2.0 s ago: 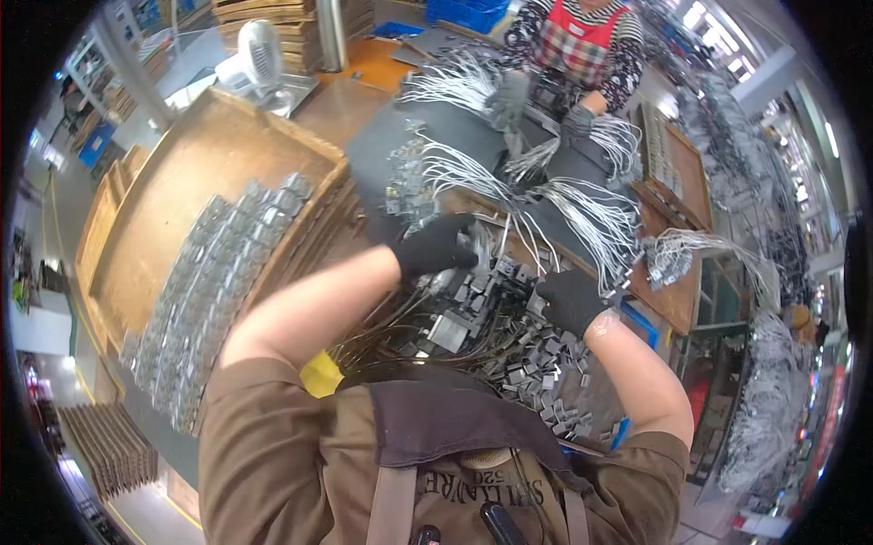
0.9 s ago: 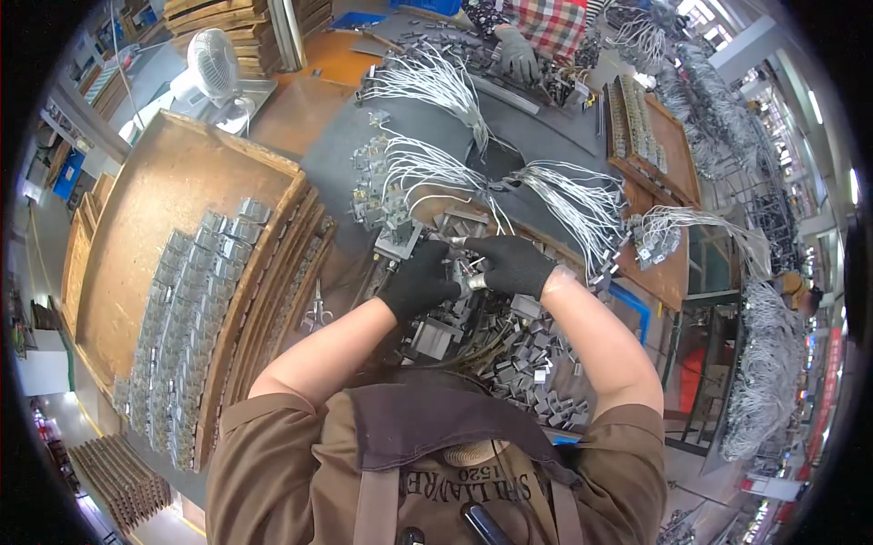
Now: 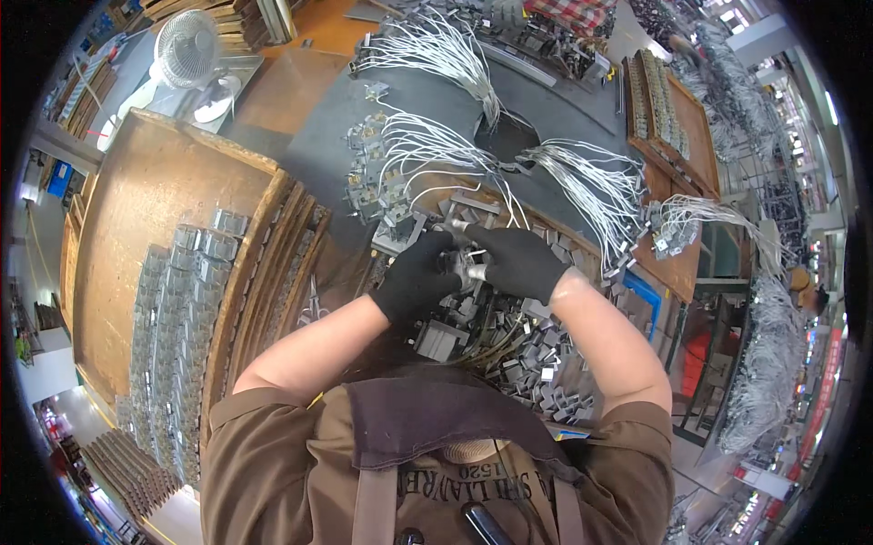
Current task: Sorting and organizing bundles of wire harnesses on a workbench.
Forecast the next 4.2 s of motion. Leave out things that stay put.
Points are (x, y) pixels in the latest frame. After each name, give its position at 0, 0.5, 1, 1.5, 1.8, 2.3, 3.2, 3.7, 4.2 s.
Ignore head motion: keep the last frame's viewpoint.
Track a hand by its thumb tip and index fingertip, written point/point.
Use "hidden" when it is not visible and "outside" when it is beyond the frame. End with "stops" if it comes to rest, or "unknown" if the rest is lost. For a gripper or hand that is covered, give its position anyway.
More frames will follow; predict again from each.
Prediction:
small gray metal housing: (453, 259) (468, 270) (461, 286) (466, 278) (456, 270) (320, 295) hidden hidden hidden
small gray metal housing: hidden hidden hidden hidden hidden hidden (128, 397) (44, 301) (495, 270)
left hand: (457, 277)/(460, 246) (453, 266)/(461, 258) (462, 289)/(462, 255) (468, 277)/(462, 251) (454, 275)/(448, 244) (311, 317)/(303, 272) (123, 412)/(120, 384) (60, 296)/(55, 279) (489, 280)/(487, 268)
right hand: (471, 271)/(454, 225) (482, 290)/(485, 257) (477, 289)/(472, 276) (477, 283)/(488, 266) (483, 273)/(497, 262) (575, 239)/(578, 228) (544, 188)/(534, 183) (472, 302)/(476, 278) (545, 304)/(547, 290)

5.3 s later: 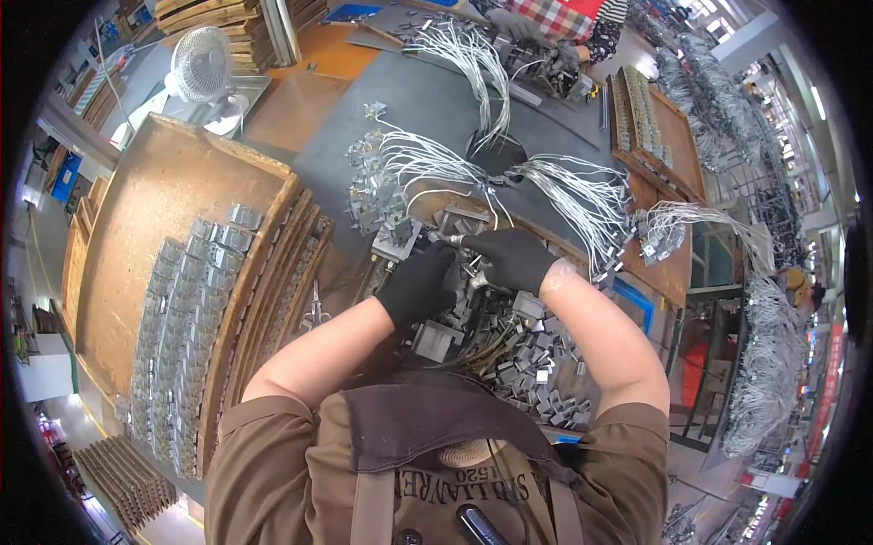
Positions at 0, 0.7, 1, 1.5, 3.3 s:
small gray metal housing: (460, 266) (456, 254) (466, 276) (455, 290) hidden
left hand: (451, 288)/(454, 253) (450, 259)/(451, 247) (467, 273)/(465, 267) (457, 291)/(455, 265) (118, 409)/(118, 384)
right hand: (481, 275)/(456, 241) (485, 240)/(475, 217) (475, 292)/(471, 267) (469, 294)/(465, 281) (468, 250)/(481, 233)

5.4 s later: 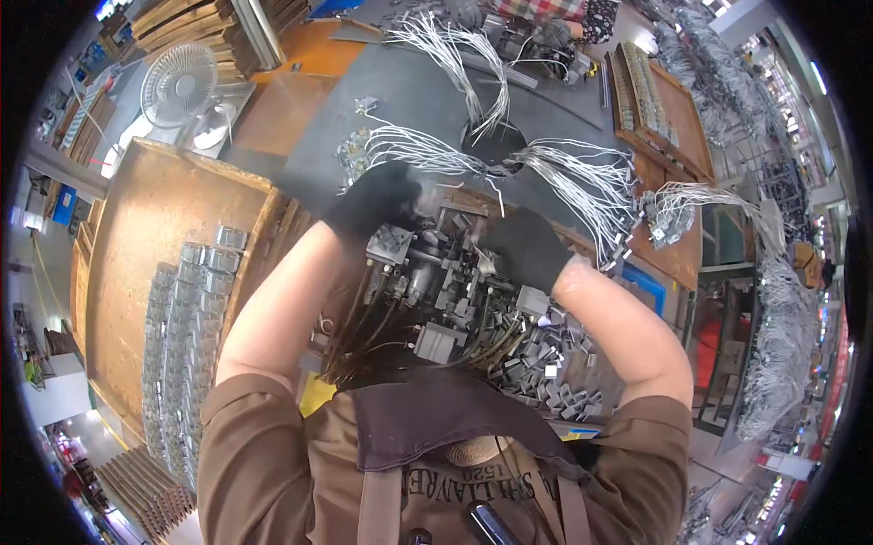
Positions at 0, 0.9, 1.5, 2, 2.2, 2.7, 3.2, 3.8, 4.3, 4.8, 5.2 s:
white wire harness bundle with metal housings: (406, 150) (406, 150) (406, 150) (406, 150) (406, 150) (406, 150) (406, 150) (406, 150) (424, 155) (408, 141) (416, 97)
small gray metal housing: (420, 204) (458, 266) (458, 260) (467, 277) (464, 289) (461, 282) (457, 270) (453, 233) hidden hidden hidden
left hand: (427, 209)/(429, 201) (456, 287)/(452, 256) (456, 270)/(459, 251) (465, 279)/(461, 270) (466, 297)/(461, 263) (462, 285)/(455, 261) (456, 275)/(445, 256) (452, 239)/(441, 215) (415, 180)/(436, 133) (418, 157)/(421, 131) (417, 112)/(437, 93)
right hand: (496, 257)/(482, 248) (481, 279)/(456, 241) (473, 266)/(450, 233) (472, 297)/(476, 270) (480, 296)/(477, 282) (474, 291)/(482, 272) (469, 283)/(477, 264) (492, 263)/(503, 251) (493, 277)/(500, 266) (489, 286)/(497, 273) (489, 287)/(495, 270)

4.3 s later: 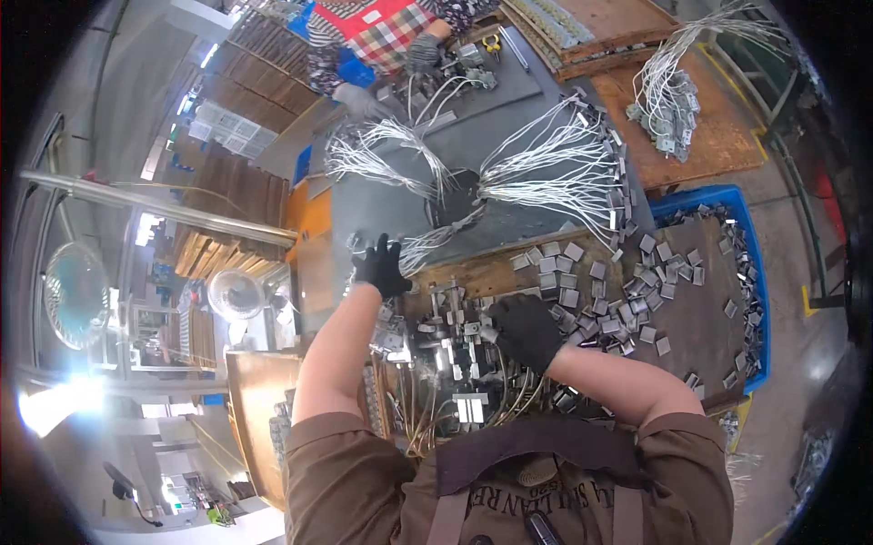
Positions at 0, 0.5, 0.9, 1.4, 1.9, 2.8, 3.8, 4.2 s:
white wire harness bundle with metal housings: (402, 256) (396, 246) (378, 207) (366, 212) stops
white wire harness bundle with black capacitors: (557, 170) (557, 170) (557, 170) (561, 173) (561, 182) (551, 269) (556, 225) (554, 233)
left hand: (404, 283)/(395, 236) (403, 258)/(398, 233) (381, 224)/(385, 197) (517, 211)/(523, 181) (564, 215)/(560, 192) (530, 287)/(549, 253) (529, 203)/(519, 173) (518, 225)/(515, 196)
right hand: (484, 334)/(492, 319) (485, 344)/(492, 326) (487, 344)/(488, 324) (482, 343)/(487, 323) (483, 340)/(486, 323) (492, 378)/(485, 368) (604, 217)/(599, 214) (601, 204)/(592, 199)

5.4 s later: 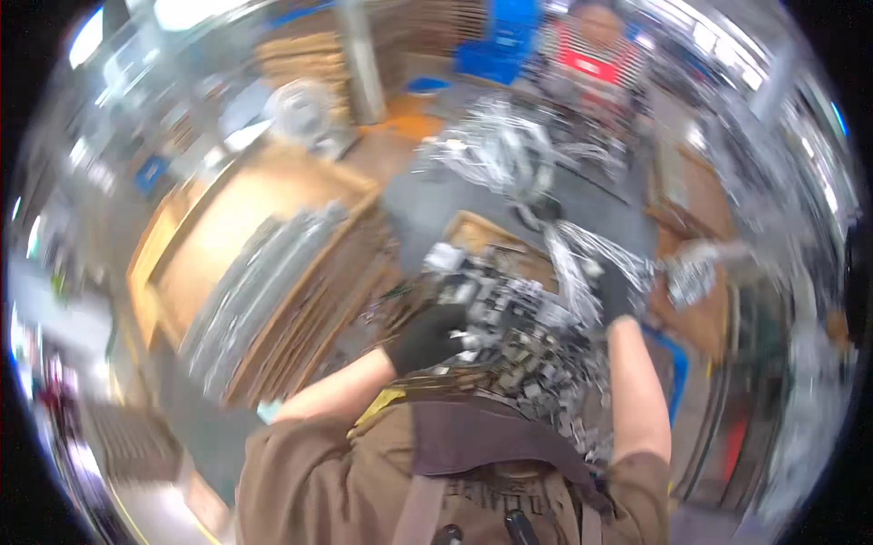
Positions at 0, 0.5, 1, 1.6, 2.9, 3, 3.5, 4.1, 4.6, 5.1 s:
small gray metal housing: hidden hidden (289, 219) (341, 139) (493, 287) (492, 287) (497, 280) (498, 305) (501, 302) (498, 292)
left hand: (476, 343)/(470, 329) (211, 257)/(207, 235) (277, 220)/(277, 217) (352, 150)/(352, 133) (484, 307)/(491, 276) (481, 306)/(490, 277) (492, 286)/(498, 275) (495, 309)/(497, 286) (497, 302)/(499, 281) (507, 308)/(502, 287)
right hand: (597, 267)/(595, 256) (628, 251)/(623, 244) (517, 245)/(513, 243) (512, 310)/(510, 296) (513, 288)/(494, 266) (514, 288)/(493, 267) (505, 278)/(496, 255) (510, 313)/(507, 299) (510, 307)/(513, 294) (561, 321)/(570, 303)

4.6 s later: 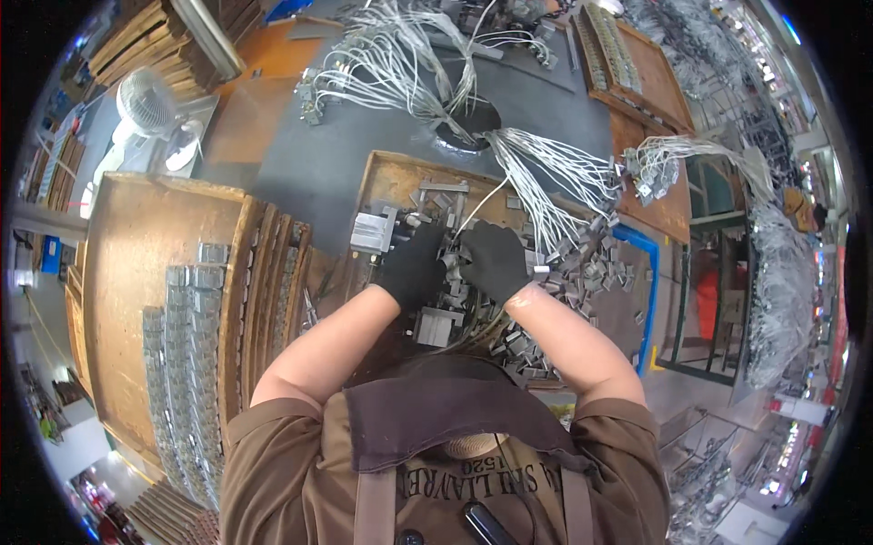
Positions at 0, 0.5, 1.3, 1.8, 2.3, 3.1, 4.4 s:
small gray metal housing: (453, 262) (453, 270) hidden hidden (419, 154) (340, 176) (340, 176)
small gray metal housing: hidden hidden (154, 318) (379, 204) (402, 184) (442, 249) (455, 265)
left hand: (448, 263)/(443, 234) (470, 287)/(454, 256) (142, 316)/(149, 307) (369, 221)/(364, 190) (411, 184)/(404, 161) (442, 273)/(439, 231) (452, 273)/(443, 247)
right hand: (465, 264)/(465, 248) (528, 262)/(533, 236) (458, 252)/(462, 242) (489, 277)/(488, 254) (486, 272)/(477, 250) (467, 265)/(445, 224) (473, 272)/(457, 252)

